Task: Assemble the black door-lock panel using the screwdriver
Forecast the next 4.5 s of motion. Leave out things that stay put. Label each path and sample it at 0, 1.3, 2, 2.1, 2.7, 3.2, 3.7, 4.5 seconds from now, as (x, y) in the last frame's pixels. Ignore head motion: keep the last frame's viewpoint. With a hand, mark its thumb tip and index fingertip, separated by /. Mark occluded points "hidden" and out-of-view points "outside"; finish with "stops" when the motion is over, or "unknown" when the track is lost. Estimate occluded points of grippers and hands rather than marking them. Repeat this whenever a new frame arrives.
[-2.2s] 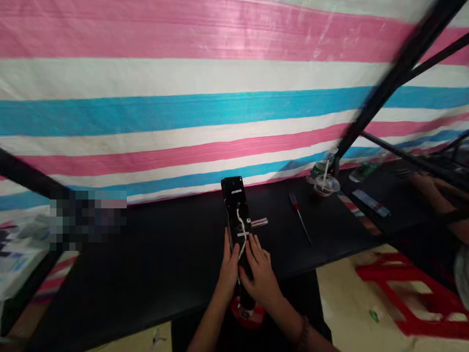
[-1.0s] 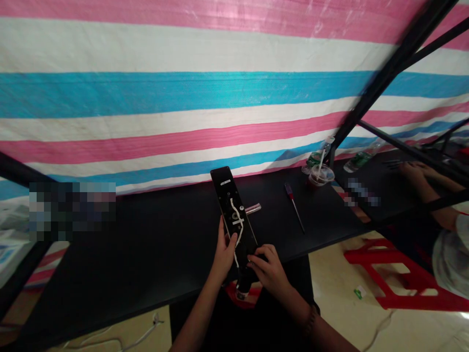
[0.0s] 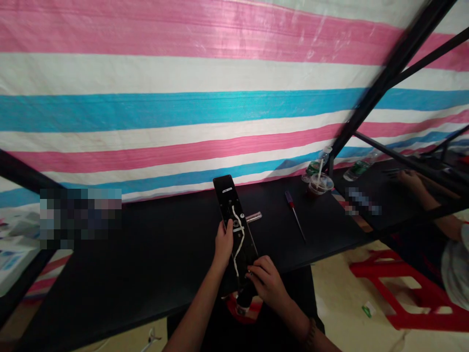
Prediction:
screwdriver with red and clear purple handle: (295, 212) (295, 212) (295, 212) (295, 212) (292, 212) (281, 225) (271, 243) (267, 249)
left hand: (231, 219)/(231, 220) (230, 220)/(232, 223) (230, 225)/(230, 221) (229, 226)/(230, 223) (175, 241)/(175, 243) (174, 243)/(175, 241) (165, 243)/(166, 239) (174, 238)/(176, 240)
right hand: (251, 273)/(246, 270) (251, 270)/(247, 269) (251, 270)/(246, 269) (250, 270)/(246, 270) (287, 216)/(291, 211) (280, 229)/(281, 226) (271, 241)/(269, 243) (266, 247)/(264, 249)

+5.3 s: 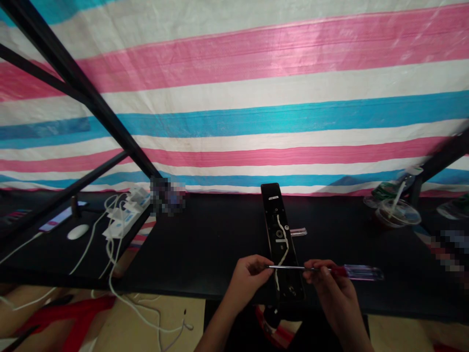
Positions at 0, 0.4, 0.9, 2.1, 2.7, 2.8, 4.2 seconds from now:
screwdriver with red and clear purple handle: (328, 270) (346, 271) (361, 277) (377, 284) (356, 267) (356, 267) (303, 170)
left hand: (274, 271)/(273, 268) (275, 271)/(273, 267) (279, 282)/(279, 281) (276, 268)/(276, 268) (276, 269)/(272, 270) (276, 270)/(272, 270) (276, 240)/(267, 229)
right hand: (320, 268)/(315, 267) (336, 269)/(331, 271) (344, 279)/(336, 283) (353, 284)/(344, 285) (346, 266)/(337, 269) (346, 266)/(337, 270) (296, 169)/(293, 174)

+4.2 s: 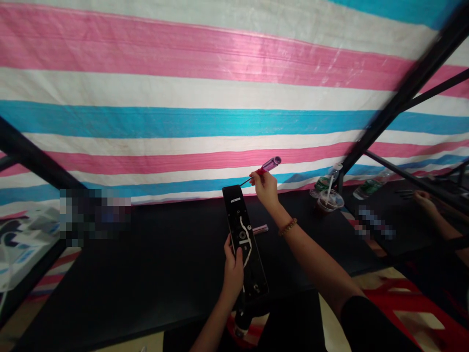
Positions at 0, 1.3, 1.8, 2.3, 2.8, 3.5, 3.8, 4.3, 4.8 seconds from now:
screwdriver with red and clear purple handle: (259, 173) (249, 170) (243, 168) (246, 172) (276, 190) (311, 267) (282, 267) (287, 268) (289, 267)
left hand: (240, 244)/(231, 235) (238, 247)/(231, 235) (238, 248)/(231, 235) (237, 248)/(231, 235) (227, 252)/(230, 243) (179, 250)/(179, 251) (223, 261)/(223, 259) (238, 264)/(235, 262) (236, 261)/(231, 259)
right hand: (253, 172)/(252, 177) (238, 174)/(242, 176) (238, 175)/(240, 173) (240, 175)/(241, 177) (264, 185)/(264, 190) (298, 260)/(299, 259) (274, 265)/(274, 266) (278, 263)/(277, 266) (281, 263)/(279, 265)

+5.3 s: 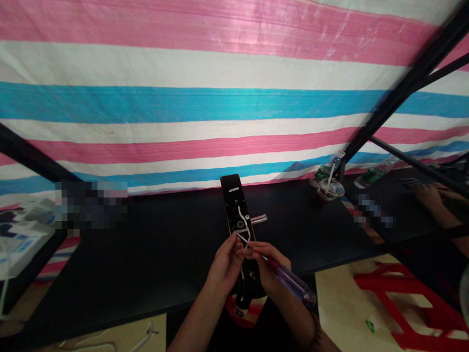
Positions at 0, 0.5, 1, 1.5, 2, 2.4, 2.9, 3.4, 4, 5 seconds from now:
screwdriver with red and clear purple handle: (273, 265) (269, 250) (271, 247) (251, 223) (246, 214) (253, 222) (244, 217) (244, 213) (243, 216) (242, 217)
left hand: (236, 236)/(237, 236) (235, 249)/(234, 249) (233, 236)/(228, 230) (236, 233)/(231, 224) (236, 235)/(230, 225) (236, 236)/(230, 224) stops
right hand: (254, 255)/(251, 256) (254, 241)/(252, 243) (256, 238)/(253, 240) (238, 225)/(237, 226) (235, 220)/(232, 225) (241, 226)/(235, 227) (232, 224)/(233, 227) (231, 221)/(234, 220) (233, 222)/(231, 222) (229, 225)/(235, 219)

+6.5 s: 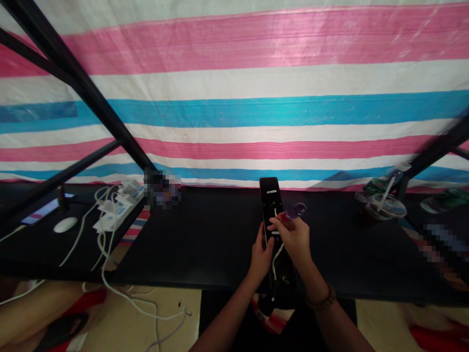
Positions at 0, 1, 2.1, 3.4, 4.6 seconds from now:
screwdriver with red and clear purple handle: (285, 217) (318, 239) (318, 236) (326, 250) (325, 266)
left hand: (272, 238)/(265, 223) (269, 225)/(269, 224) (267, 226)/(267, 222) (274, 250)/(270, 247) (276, 251)/(275, 250)
right hand: (273, 219)/(276, 220) (310, 232)/(307, 235) (315, 229)/(311, 235) (319, 245)/(314, 248) (304, 256)/(298, 254)

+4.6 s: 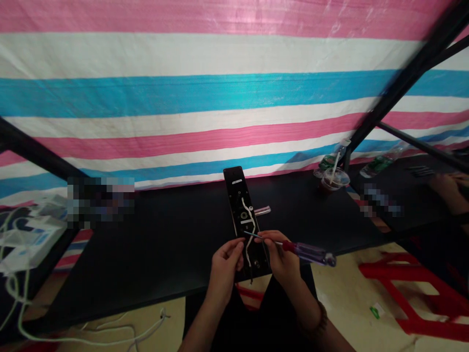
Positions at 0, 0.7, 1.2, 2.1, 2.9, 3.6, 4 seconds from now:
screwdriver with red and clear purple handle: (286, 246) (270, 235) (275, 237) (297, 235) (297, 236) (296, 249) (305, 242)
left hand: (243, 242)/(244, 241) (242, 241)/(237, 228) (241, 237)/(233, 225) (242, 242)/(247, 238) (246, 257)/(250, 258) (250, 269)/(255, 270) (251, 262)/(248, 258)
right hand: (268, 241)/(261, 242) (256, 233)/(251, 235) (259, 234)/(254, 237) (280, 234)/(273, 235) (279, 240)/(272, 248) (277, 255)/(270, 267) (295, 244)/(286, 248)

